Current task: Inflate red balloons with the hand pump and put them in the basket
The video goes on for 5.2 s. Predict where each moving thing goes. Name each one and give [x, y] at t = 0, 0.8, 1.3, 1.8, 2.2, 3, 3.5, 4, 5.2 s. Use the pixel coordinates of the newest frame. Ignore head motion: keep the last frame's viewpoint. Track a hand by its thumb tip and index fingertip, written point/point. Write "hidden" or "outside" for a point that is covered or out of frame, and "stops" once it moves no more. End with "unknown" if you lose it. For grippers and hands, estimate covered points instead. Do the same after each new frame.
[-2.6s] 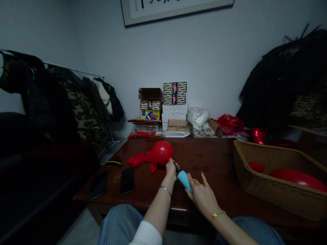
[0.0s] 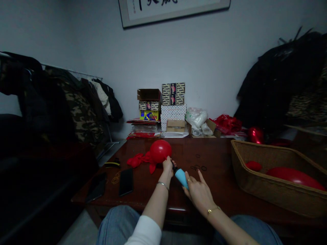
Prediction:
red balloon: [160, 151] [153, 151] [159, 152] [159, 153] [150, 151] [163, 154] [158, 152] [158, 152] [152, 152]
light blue hand pump: [183, 180] [193, 194] [183, 181] [186, 184] [192, 194] [183, 183] [196, 197] [189, 187] [192, 193]
right hand: [187, 185]/[185, 173] [199, 203]/[194, 186] [187, 187]/[185, 174] [189, 190]/[186, 176] [198, 203]/[194, 186] [186, 188]/[184, 176] [200, 206]/[197, 188] [193, 194]/[190, 180] [197, 200]/[193, 184]

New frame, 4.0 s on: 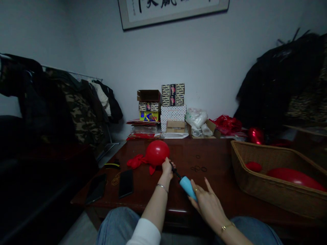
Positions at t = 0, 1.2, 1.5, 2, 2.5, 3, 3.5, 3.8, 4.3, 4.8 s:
light blue hand pump: [189, 188] [192, 194] [192, 192] [184, 182] [193, 193] [189, 188] [184, 184] [193, 191] [192, 191] [186, 183]
right hand: [193, 195]/[190, 181] [197, 201]/[193, 185] [197, 199]/[193, 184] [187, 187]/[185, 175] [198, 201]/[194, 185] [193, 194]/[190, 180] [189, 190]/[187, 177] [197, 199]/[194, 183] [198, 198]/[194, 183] [189, 188]/[187, 176]

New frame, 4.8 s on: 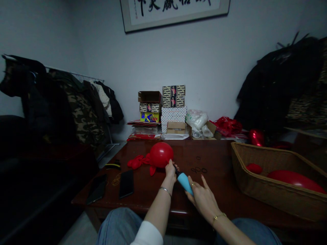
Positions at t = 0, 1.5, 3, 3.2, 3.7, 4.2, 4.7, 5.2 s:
light blue hand pump: [186, 184] [188, 186] [188, 185] [194, 191] [203, 201] [188, 185] [195, 192] [200, 197]
right hand: [190, 189]/[187, 177] [192, 192]/[190, 179] [192, 191]/[189, 178] [198, 200]/[195, 184] [206, 211]/[203, 192] [192, 190]/[190, 178] [200, 200]/[197, 184] [204, 205]/[200, 188]

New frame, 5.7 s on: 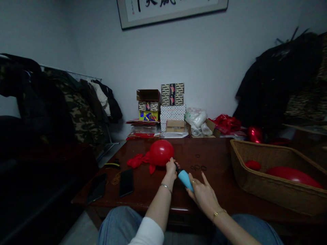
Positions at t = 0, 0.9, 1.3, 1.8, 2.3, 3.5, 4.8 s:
light blue hand pump: [186, 182] [200, 195] [190, 186] [188, 183] [190, 186] [216, 178] [220, 182]
left hand: [173, 157]/[175, 161] [170, 156]/[172, 160] [172, 156]/[175, 161] [174, 158]/[176, 163] [175, 159]/[175, 163] [169, 160]/[170, 163] [169, 160]/[168, 164]
right hand: [190, 186]/[188, 174] [204, 203]/[200, 186] [195, 192]/[192, 178] [191, 188]/[189, 176] [194, 192]/[191, 179] [216, 182]/[220, 175] [183, 169]/[187, 153]

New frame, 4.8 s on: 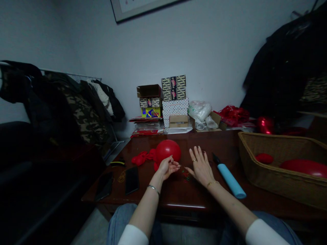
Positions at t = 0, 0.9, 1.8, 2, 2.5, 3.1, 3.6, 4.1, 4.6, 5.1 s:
red balloon: [168, 152] [184, 170] [178, 173] [175, 174] [170, 179] [169, 170] [167, 179] [170, 172] [167, 178] [165, 179]
left hand: [172, 157]/[172, 162] [171, 164]/[167, 165] [165, 173]/[169, 167] [165, 177]/[168, 170] [163, 177]/[170, 171] [163, 175]/[165, 168] [160, 175]/[165, 167] [163, 174]/[166, 168] [160, 173]/[166, 167] [160, 173]/[165, 167]
right hand: [187, 165]/[191, 150] [176, 173]/[177, 157] [170, 178]/[172, 158] [167, 179]/[170, 160] [169, 182]/[170, 161] [174, 179]/[169, 165] [167, 185]/[167, 163] [167, 184]/[171, 162] [167, 182]/[169, 156] [162, 181]/[165, 161]

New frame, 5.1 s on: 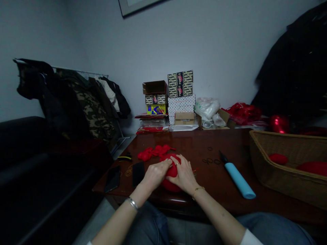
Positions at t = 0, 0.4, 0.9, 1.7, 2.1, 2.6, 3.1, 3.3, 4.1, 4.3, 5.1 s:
small rubber band: hidden hidden [195, 174] [191, 176] [192, 175] [183, 161] [176, 162] [176, 162] [177, 162] [177, 162] [176, 167]
left hand: [167, 168]/[172, 163] [168, 167]/[174, 162] [168, 168]/[173, 162] [169, 169]/[174, 163] [170, 168]/[174, 164] [172, 168]/[175, 163] stops
right hand: [169, 177]/[172, 157] [178, 173]/[181, 153] [200, 174]/[198, 170] [194, 177]/[188, 177] [193, 176]/[191, 179] [186, 163]/[183, 162] [180, 164]/[177, 162] [180, 165]/[176, 162] [181, 165]/[178, 162] [181, 165]/[178, 162] [179, 171]/[177, 171]

